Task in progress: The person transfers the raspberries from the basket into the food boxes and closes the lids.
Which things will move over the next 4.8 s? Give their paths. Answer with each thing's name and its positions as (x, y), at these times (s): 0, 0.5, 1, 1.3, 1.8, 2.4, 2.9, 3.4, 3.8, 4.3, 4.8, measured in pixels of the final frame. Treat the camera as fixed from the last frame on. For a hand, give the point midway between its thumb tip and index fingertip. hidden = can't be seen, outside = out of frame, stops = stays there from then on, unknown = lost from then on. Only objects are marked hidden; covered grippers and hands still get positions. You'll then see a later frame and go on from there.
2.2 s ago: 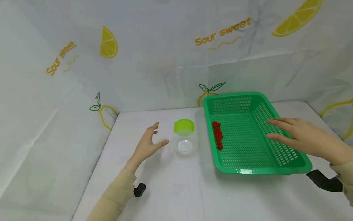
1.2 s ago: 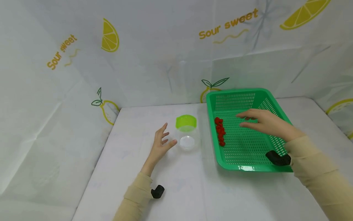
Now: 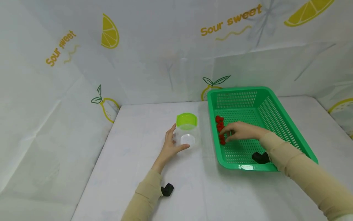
red raspberry: (223, 142) (223, 142) (223, 142) (224, 142) (224, 145) (226, 144) (226, 138) (216, 129) (201, 122) (184, 122) (178, 127)
right hand: (227, 140) (228, 143) (228, 144) (228, 145) (229, 146) (231, 145) (232, 139) (222, 129) (206, 123) (190, 121) (183, 126)

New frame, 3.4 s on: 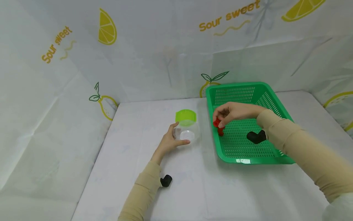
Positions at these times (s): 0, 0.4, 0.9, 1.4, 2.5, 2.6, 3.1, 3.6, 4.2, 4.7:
red raspberry: (216, 124) (201, 118) (184, 118) (178, 123) (183, 127) (183, 126) (190, 140) stops
right hand: (222, 125) (206, 119) (189, 118) (182, 123) (187, 127) (186, 127) (186, 127) (186, 127) (186, 126) (185, 120)

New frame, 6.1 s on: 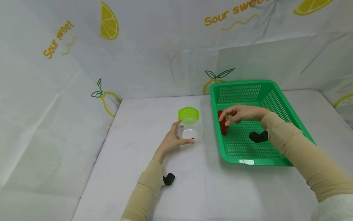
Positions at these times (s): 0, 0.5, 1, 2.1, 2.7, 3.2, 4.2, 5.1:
red raspberry: (224, 133) (224, 133) (224, 133) (226, 137) (227, 139) (227, 139) (227, 134) (228, 120)
right hand: (228, 123) (231, 129) (231, 132) (231, 137) (232, 138) (232, 138) (233, 133) (234, 120)

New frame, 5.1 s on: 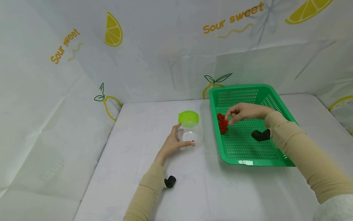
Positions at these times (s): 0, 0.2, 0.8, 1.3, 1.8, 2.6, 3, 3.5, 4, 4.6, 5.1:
red raspberry: (226, 122) (223, 120) (205, 116) (192, 116) (185, 120) (184, 125) (185, 127) (185, 130) (185, 135) stops
right hand: (232, 122) (229, 120) (211, 116) (198, 117) (191, 121) (189, 126) (190, 127) (189, 128) (189, 128) (189, 126) (188, 121)

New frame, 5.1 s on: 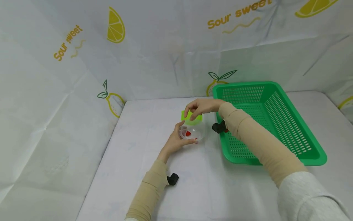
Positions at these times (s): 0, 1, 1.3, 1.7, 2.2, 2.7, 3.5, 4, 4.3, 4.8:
right hand: (192, 119) (220, 107) (227, 110) (232, 115) (231, 125) (232, 128) stops

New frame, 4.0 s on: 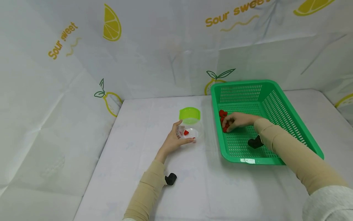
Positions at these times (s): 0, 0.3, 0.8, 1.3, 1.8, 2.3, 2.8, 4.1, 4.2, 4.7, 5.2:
red raspberry: (226, 127) (227, 127) (227, 127) (227, 127) (228, 124) (228, 121) (227, 118) (206, 112) (204, 112) (195, 112) (188, 113)
right hand: (230, 130) (230, 130) (231, 129) (232, 128) (234, 124) (235, 121) (234, 118) (212, 112) (210, 112) (199, 111) (192, 112)

